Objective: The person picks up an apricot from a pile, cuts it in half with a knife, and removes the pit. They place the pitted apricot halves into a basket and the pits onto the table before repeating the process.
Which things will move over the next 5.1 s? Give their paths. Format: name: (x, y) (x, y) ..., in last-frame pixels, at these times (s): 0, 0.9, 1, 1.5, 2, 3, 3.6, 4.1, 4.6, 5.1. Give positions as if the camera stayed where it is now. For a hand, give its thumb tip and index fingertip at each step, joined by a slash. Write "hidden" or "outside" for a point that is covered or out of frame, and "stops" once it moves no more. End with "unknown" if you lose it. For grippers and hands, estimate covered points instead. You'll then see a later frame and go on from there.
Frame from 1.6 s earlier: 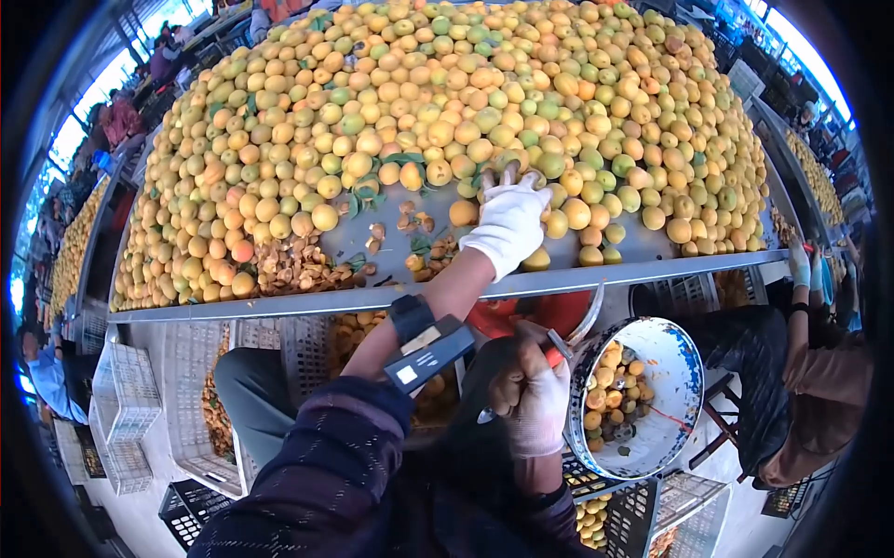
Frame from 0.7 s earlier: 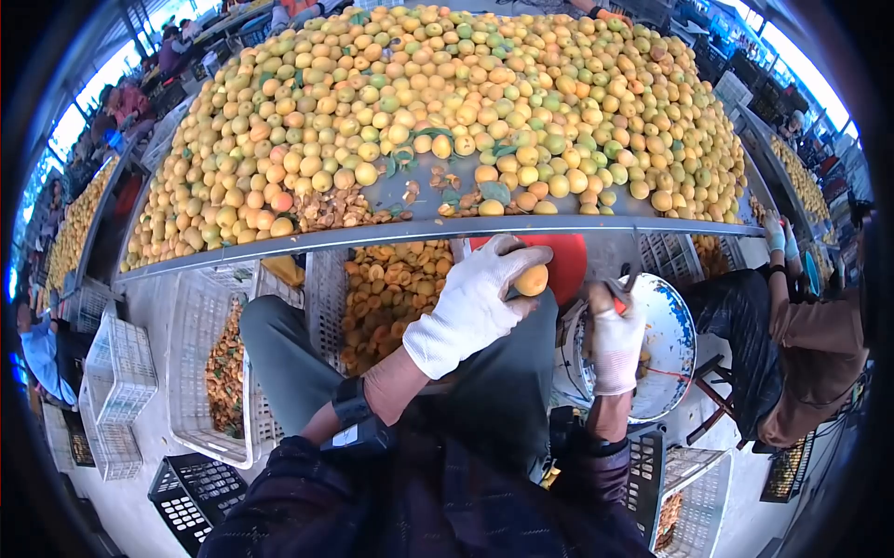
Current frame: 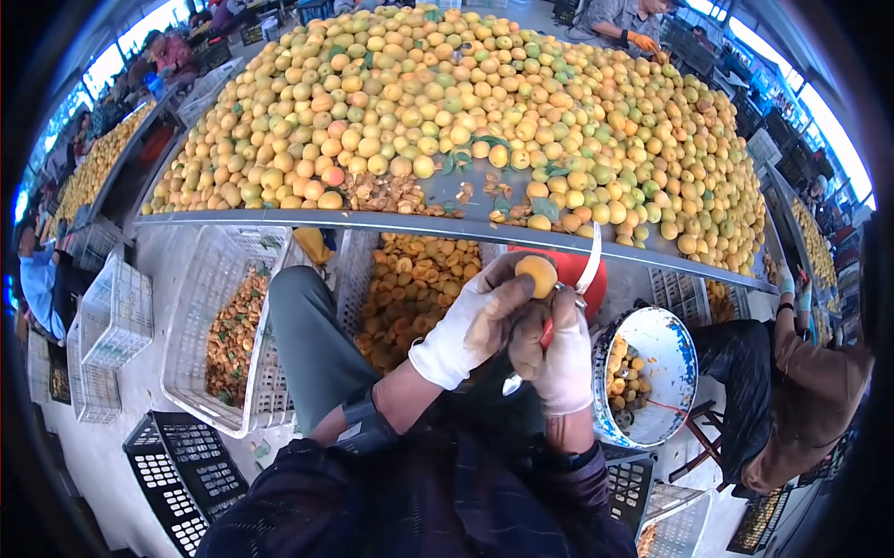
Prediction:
red-handled curved knife: (570, 301) (526, 306) (527, 309) (530, 327) (530, 336) (530, 248) (515, 239) (529, 246) (542, 249) (489, 272)
orange apricot: (535, 276) (506, 286) (503, 291) (508, 306) (507, 311) (480, 310) (458, 300) (460, 277) (468, 289) (456, 267)
left hand: (525, 276)/(540, 258) (489, 275)/(513, 279) (495, 283)/(510, 280) (510, 319)/(519, 302) (506, 328)/(516, 305) (466, 288)/(488, 294) (447, 272)/(461, 278) (445, 261)/(459, 271) (460, 278)/(465, 287) (452, 281)/(458, 247)
right hand: (578, 290)/(535, 331) (515, 324)/(523, 302) (520, 330)/(525, 312) (515, 331)/(513, 322) (518, 344)/(515, 343) (544, 234)/(509, 224) (492, 222)/(472, 223) (501, 218)/(499, 210) (527, 223)/(511, 231) (469, 268)/(467, 262)

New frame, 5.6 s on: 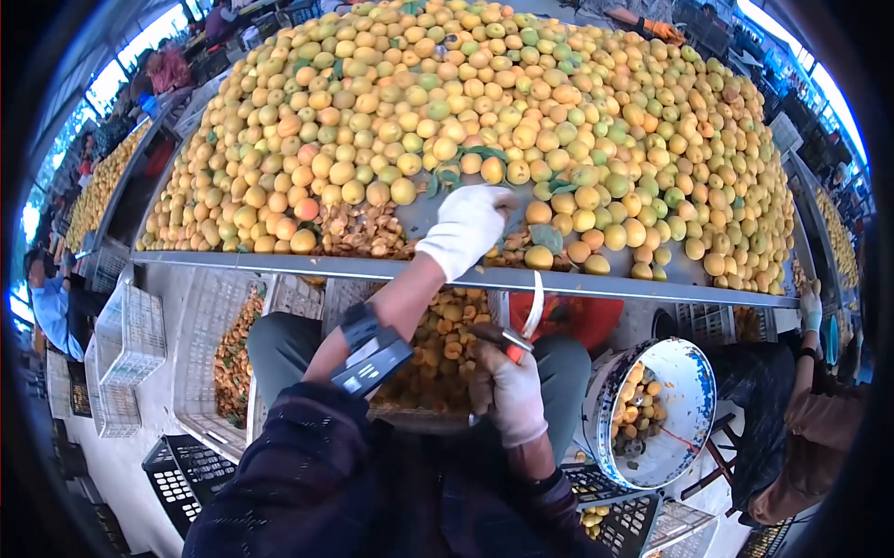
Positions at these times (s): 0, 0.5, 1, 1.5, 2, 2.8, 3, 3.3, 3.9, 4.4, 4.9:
red-handled curved knife: (517, 347) (576, 323) (489, 350) (473, 370) (484, 379) (499, 395) (496, 395) (492, 414) (576, 383) (531, 347) (529, 358)
orange apricot: (538, 212) (517, 227) (457, 315) (439, 343) (454, 356) (477, 372) (474, 372) (449, 390) (465, 390) (467, 382) (447, 362)
left hand: (500, 210)/(513, 200) (516, 247)/(528, 217) (441, 333)/(471, 294) (414, 348)/(445, 318) (430, 355)/(467, 341) (474, 403)/(491, 361) (462, 399)/(490, 355) (431, 414)/(457, 380) (443, 359)/(484, 374) (445, 352)/(479, 367) (414, 324)/(445, 332)
right hand: (479, 349)/(478, 331) (535, 318)/(540, 295) (442, 353)/(481, 299) (462, 390)/(471, 367) (464, 395)/(481, 363) (479, 405)/(474, 396) (480, 406)/(476, 399) (473, 430)/(481, 413) (604, 369)/(559, 319) (522, 330)/(508, 295) (500, 322)/(474, 306)

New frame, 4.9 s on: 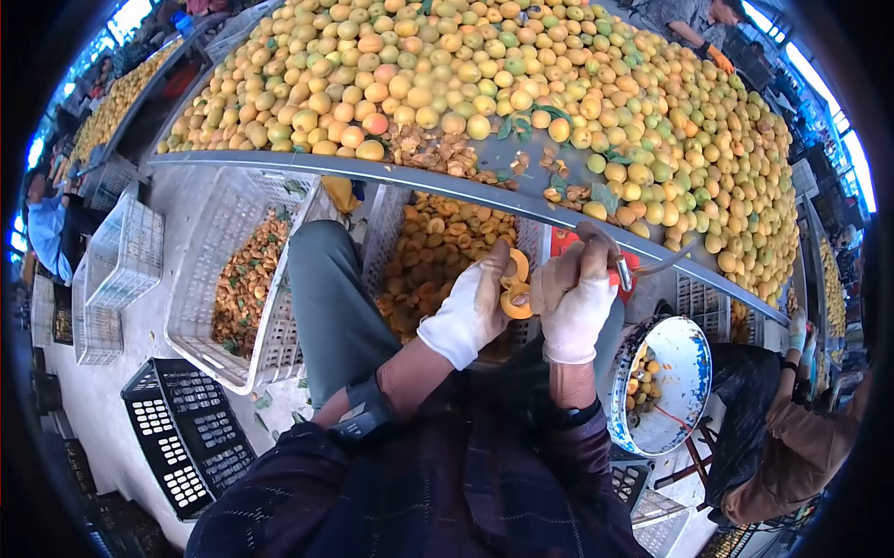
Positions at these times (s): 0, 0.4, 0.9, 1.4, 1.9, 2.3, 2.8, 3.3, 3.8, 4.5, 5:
red-handled curved knife: (620, 273) (621, 249) (603, 256) (551, 273) (644, 286) (650, 295) (623, 278) (636, 278) (672, 324) (639, 318) (599, 317)
orange apricot: (515, 285) (523, 263) (516, 271) (519, 272) hidden hidden hidden hidden hidden hidden hidden
yellow-green apricot: (594, 211) (594, 211) (594, 211) (594, 211) (594, 211) (596, 223) (600, 249) (547, 225) (625, 278) (599, 267) (594, 277)
broad green leaf: (603, 198) (603, 198) (603, 198) (603, 198) (601, 170) (559, 137) stops
left hand: (494, 241)/(517, 256) (502, 237)/(519, 256) (501, 247)/(515, 263) (472, 185)/(471, 147) (601, 176)/(603, 168) (604, 216)/(598, 200) (583, 265)/(607, 210) (511, 212)/(554, 221) (608, 270)/(634, 272) (582, 263)/(604, 258) (575, 264)/(602, 278)
right hand: (603, 238)/(576, 223) (604, 209)/(587, 201) (608, 223)/(584, 214) (524, 271)/(528, 252) (622, 271)/(611, 261) (629, 279)/(619, 269) (590, 278)/(603, 240) (588, 273)/(602, 239) (653, 320)/(664, 303) (636, 320)/(610, 326) (583, 327)/(600, 311)

